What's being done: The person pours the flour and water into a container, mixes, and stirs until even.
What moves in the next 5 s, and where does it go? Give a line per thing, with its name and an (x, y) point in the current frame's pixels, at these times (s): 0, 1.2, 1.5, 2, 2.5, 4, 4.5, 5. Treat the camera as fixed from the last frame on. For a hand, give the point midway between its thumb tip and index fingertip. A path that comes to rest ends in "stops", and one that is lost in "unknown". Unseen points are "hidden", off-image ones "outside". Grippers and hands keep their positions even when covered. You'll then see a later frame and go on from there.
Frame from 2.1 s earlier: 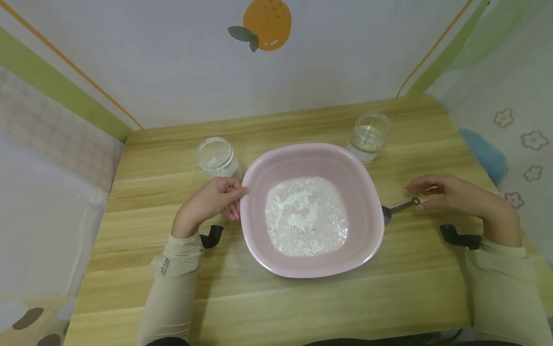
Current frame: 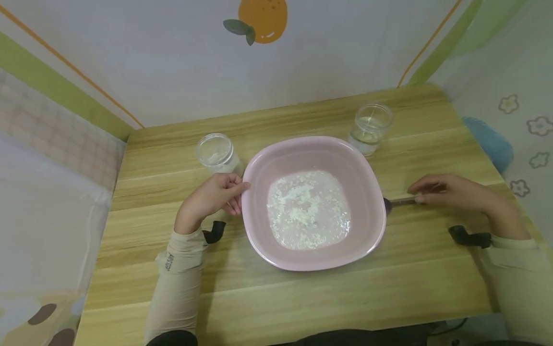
right hand: (412, 194) (417, 197) (417, 205) (414, 208) (414, 202) (413, 197) stops

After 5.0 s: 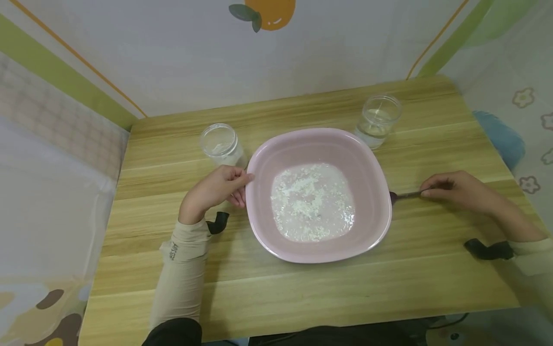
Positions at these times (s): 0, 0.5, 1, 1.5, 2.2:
dark brown spoon: (410, 195) (415, 187) (434, 163) (403, 151) (368, 144)
right hand: (420, 193) (428, 179) (456, 153) (425, 135) (381, 113)

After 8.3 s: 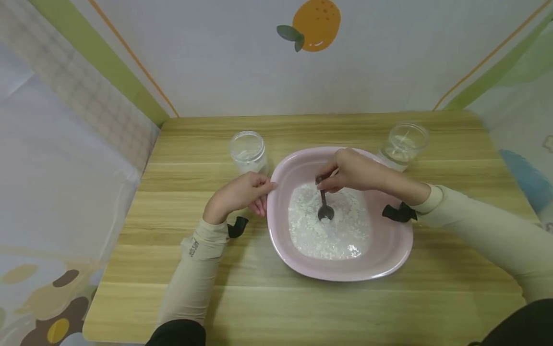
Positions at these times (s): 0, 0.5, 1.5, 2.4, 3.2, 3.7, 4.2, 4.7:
dark brown spoon: (323, 198) (347, 186) (342, 180) (337, 181) (324, 194) (346, 178) (342, 207) (328, 179)
right hand: (315, 189) (337, 180) (332, 170) (327, 172) (318, 184) (333, 170) (329, 197) (319, 169)

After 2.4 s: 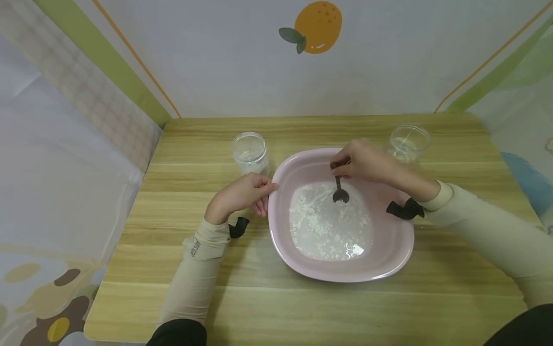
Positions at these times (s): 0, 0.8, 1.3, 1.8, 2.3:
dark brown spoon: (338, 183) (326, 196) (348, 179) (343, 208) (329, 180)
right hand: (329, 173) (319, 185) (334, 171) (331, 198) (320, 170)

